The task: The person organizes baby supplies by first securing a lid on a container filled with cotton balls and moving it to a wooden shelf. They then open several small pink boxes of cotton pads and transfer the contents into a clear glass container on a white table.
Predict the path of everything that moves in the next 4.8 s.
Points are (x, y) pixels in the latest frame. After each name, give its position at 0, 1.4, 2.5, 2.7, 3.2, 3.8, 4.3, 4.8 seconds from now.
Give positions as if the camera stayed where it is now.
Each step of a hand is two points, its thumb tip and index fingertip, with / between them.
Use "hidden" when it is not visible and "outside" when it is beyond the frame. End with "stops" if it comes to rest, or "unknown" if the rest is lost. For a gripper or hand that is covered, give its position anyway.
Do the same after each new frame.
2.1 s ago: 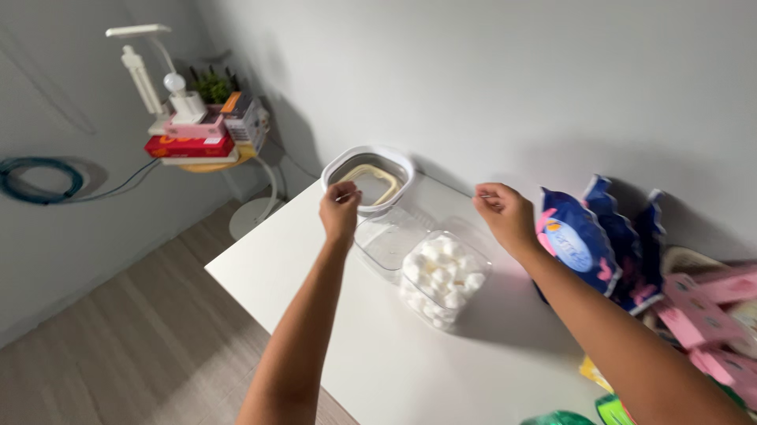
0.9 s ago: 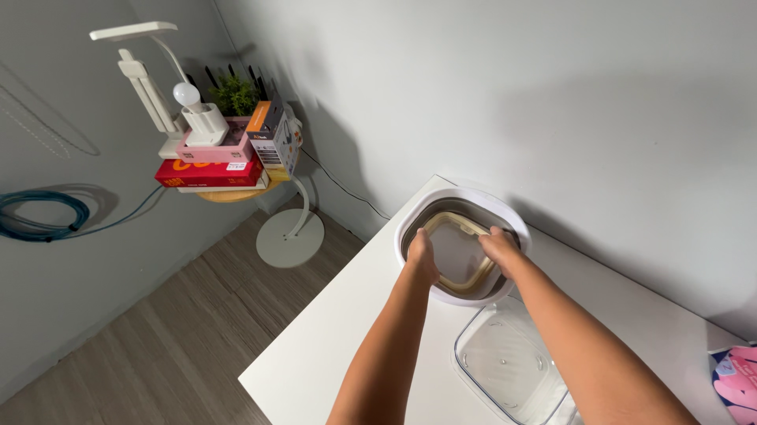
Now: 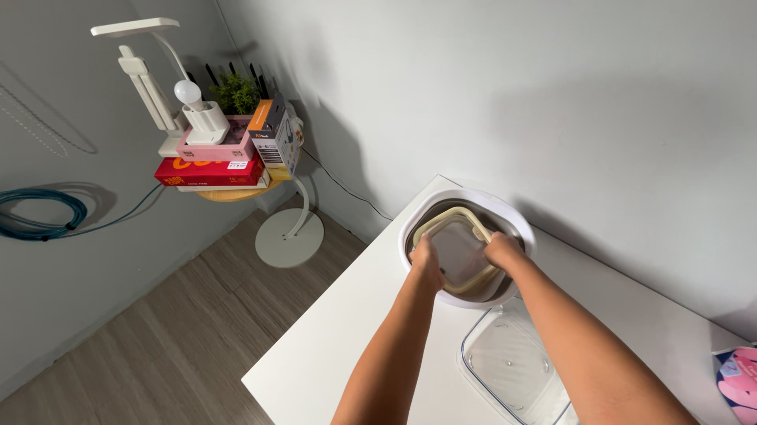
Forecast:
clear square lid with beige rim: (455, 248) (407, 221) (479, 264) (528, 280) (601, 369) (598, 413) (589, 413) (588, 413)
clear square lid with yellow rim: (464, 262) (494, 201) (461, 285) stops
left hand: (424, 234)/(421, 251) (364, 219)/(355, 203) (454, 212)/(462, 197) (512, 224)/(503, 198) (550, 329)/(537, 323) (555, 364)/(546, 342) (545, 366)/(533, 352) (546, 368)/(530, 359)
right hand: (493, 249)/(491, 242) (536, 214)/(532, 204) (506, 227)/(496, 211) (561, 242)/(549, 230) (674, 372)/(663, 369) outside outside outside

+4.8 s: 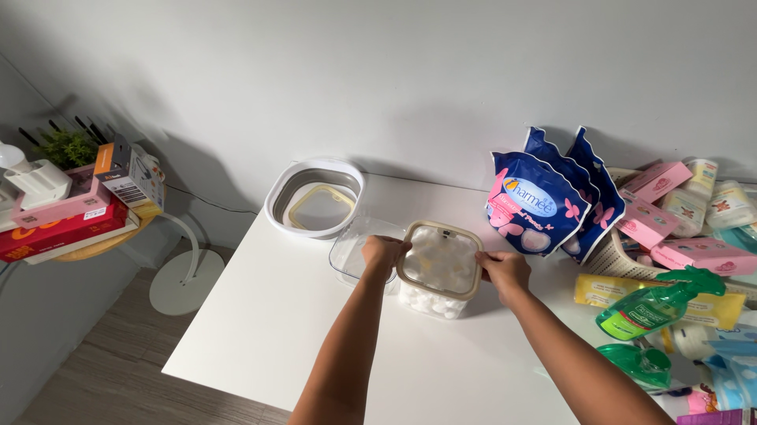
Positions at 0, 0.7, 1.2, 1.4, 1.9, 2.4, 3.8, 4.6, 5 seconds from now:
clear square lid with beige rim: (440, 259) (443, 262) (451, 267) (451, 268) (445, 270) (447, 267) (451, 263) (450, 263) (455, 269)
clear container of cotton balls: (438, 275) (440, 277) (451, 278) (451, 280) (447, 279) (449, 278) (455, 282) (455, 281) (458, 288)
left hand: (410, 246)/(401, 246) (406, 248)/(407, 237) (415, 225)/(415, 235) (417, 231)/(415, 240) (417, 231)/(415, 237) (413, 238)/(406, 236) (431, 287)/(413, 272) (425, 278)/(408, 282) (418, 268)/(411, 270)
right hand: (478, 253)/(480, 256) (478, 256)/(480, 242) (481, 243)/(477, 238) (478, 236)/(471, 242) (476, 238)/(468, 241) (477, 238)/(472, 247) (474, 280)/(477, 263) (494, 261)/(504, 250) (497, 275)/(493, 272)

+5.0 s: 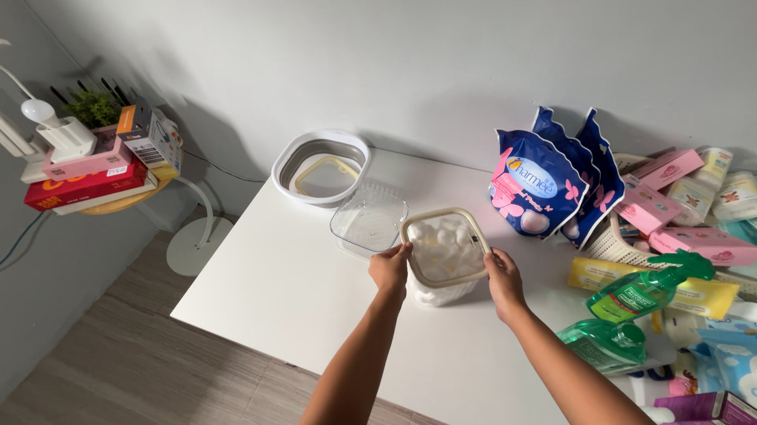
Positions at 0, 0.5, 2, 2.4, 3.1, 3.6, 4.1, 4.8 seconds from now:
clear square lid with beige rim: (446, 247) (445, 246) (475, 216) (476, 215) (462, 237) (449, 245) stops
left hand: (409, 242)/(403, 244) (399, 244)/(402, 250) (446, 211)/(455, 211) (426, 216)/(429, 219) (408, 251)/(404, 244) (412, 243)/(405, 244) stops
right hand: (487, 255)/(484, 253) (477, 246)/(486, 239) (499, 231)/(494, 235) (502, 227)/(496, 230) (500, 236)/(500, 236) (482, 241)/(487, 238) stops

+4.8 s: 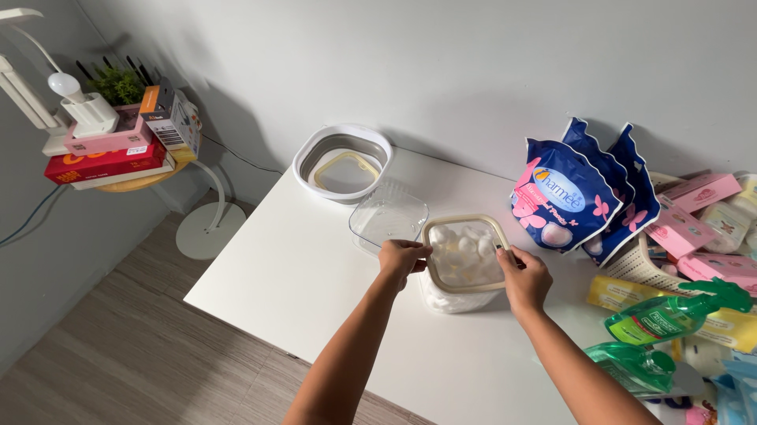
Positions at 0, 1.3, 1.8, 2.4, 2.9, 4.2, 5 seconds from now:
clear square lid with beige rim: (467, 253) (469, 254) (467, 256) (468, 264) stops
left hand: (430, 249)/(424, 250) (432, 250)/(425, 254) (434, 256)/(421, 233) (435, 231)/(430, 222) (434, 233)/(436, 226) (427, 232)/(430, 231) (430, 233)/(435, 224)
right hand: (499, 252)/(510, 250) (501, 252)/(511, 250) (499, 256)/(507, 251) (502, 231)/(496, 238) (490, 232)/(480, 243) (502, 246)/(497, 241) (498, 247)/(499, 228)

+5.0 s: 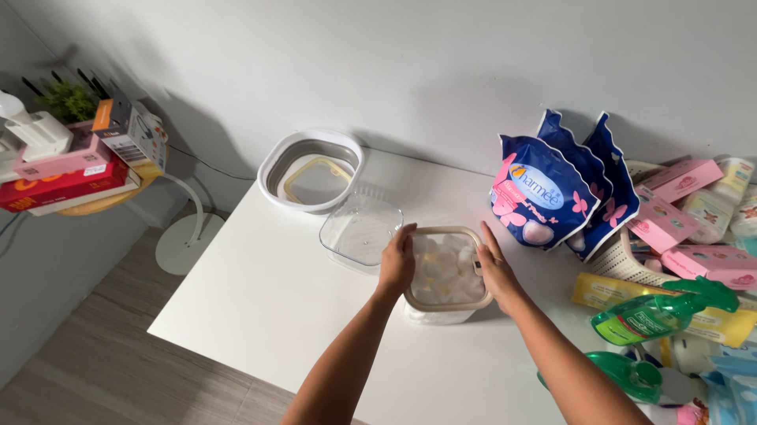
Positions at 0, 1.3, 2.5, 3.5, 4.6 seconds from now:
clear square lid with beige rim: (447, 268) (472, 240) (461, 251) outside outside
clear container of cotton balls: (445, 281) (468, 255) (459, 264) outside outside
left hand: (408, 237)/(412, 226) (427, 249)/(410, 241) (422, 254)/(420, 240) outside outside
right hand: (479, 246)/(480, 225) (485, 277)/(512, 261) (504, 271)/(497, 260) outside outside

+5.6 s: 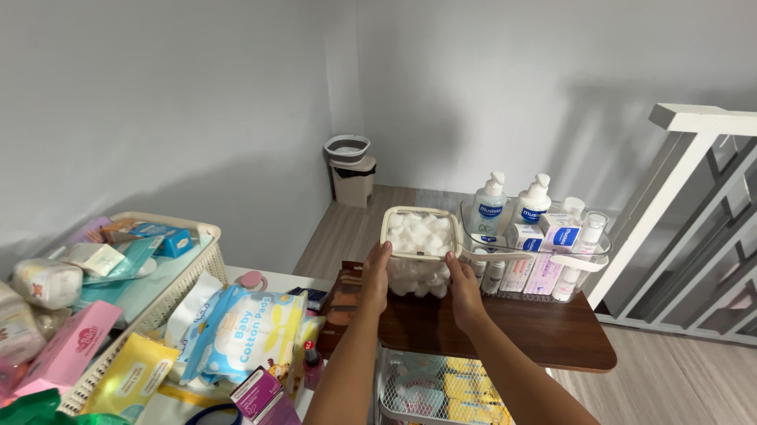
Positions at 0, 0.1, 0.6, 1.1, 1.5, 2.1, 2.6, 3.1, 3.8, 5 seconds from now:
left hand: (389, 243)/(390, 238) (389, 242)/(389, 237) (395, 241)/(393, 235) (397, 239)/(391, 232) (394, 236)/(389, 232) (397, 239)/(390, 235) (390, 238)/(382, 235) (389, 237)/(383, 233) (382, 239)/(381, 238) (477, 263)/(473, 248)
right hand: (453, 256)/(445, 260) (452, 255)/(444, 260) (452, 251)/(442, 253) (453, 246)/(444, 249) (456, 244)/(445, 247) (454, 244)/(442, 249) (456, 250)/(446, 257) (429, 260)/(423, 241) (434, 267)/(422, 244) (600, 260)/(610, 257)

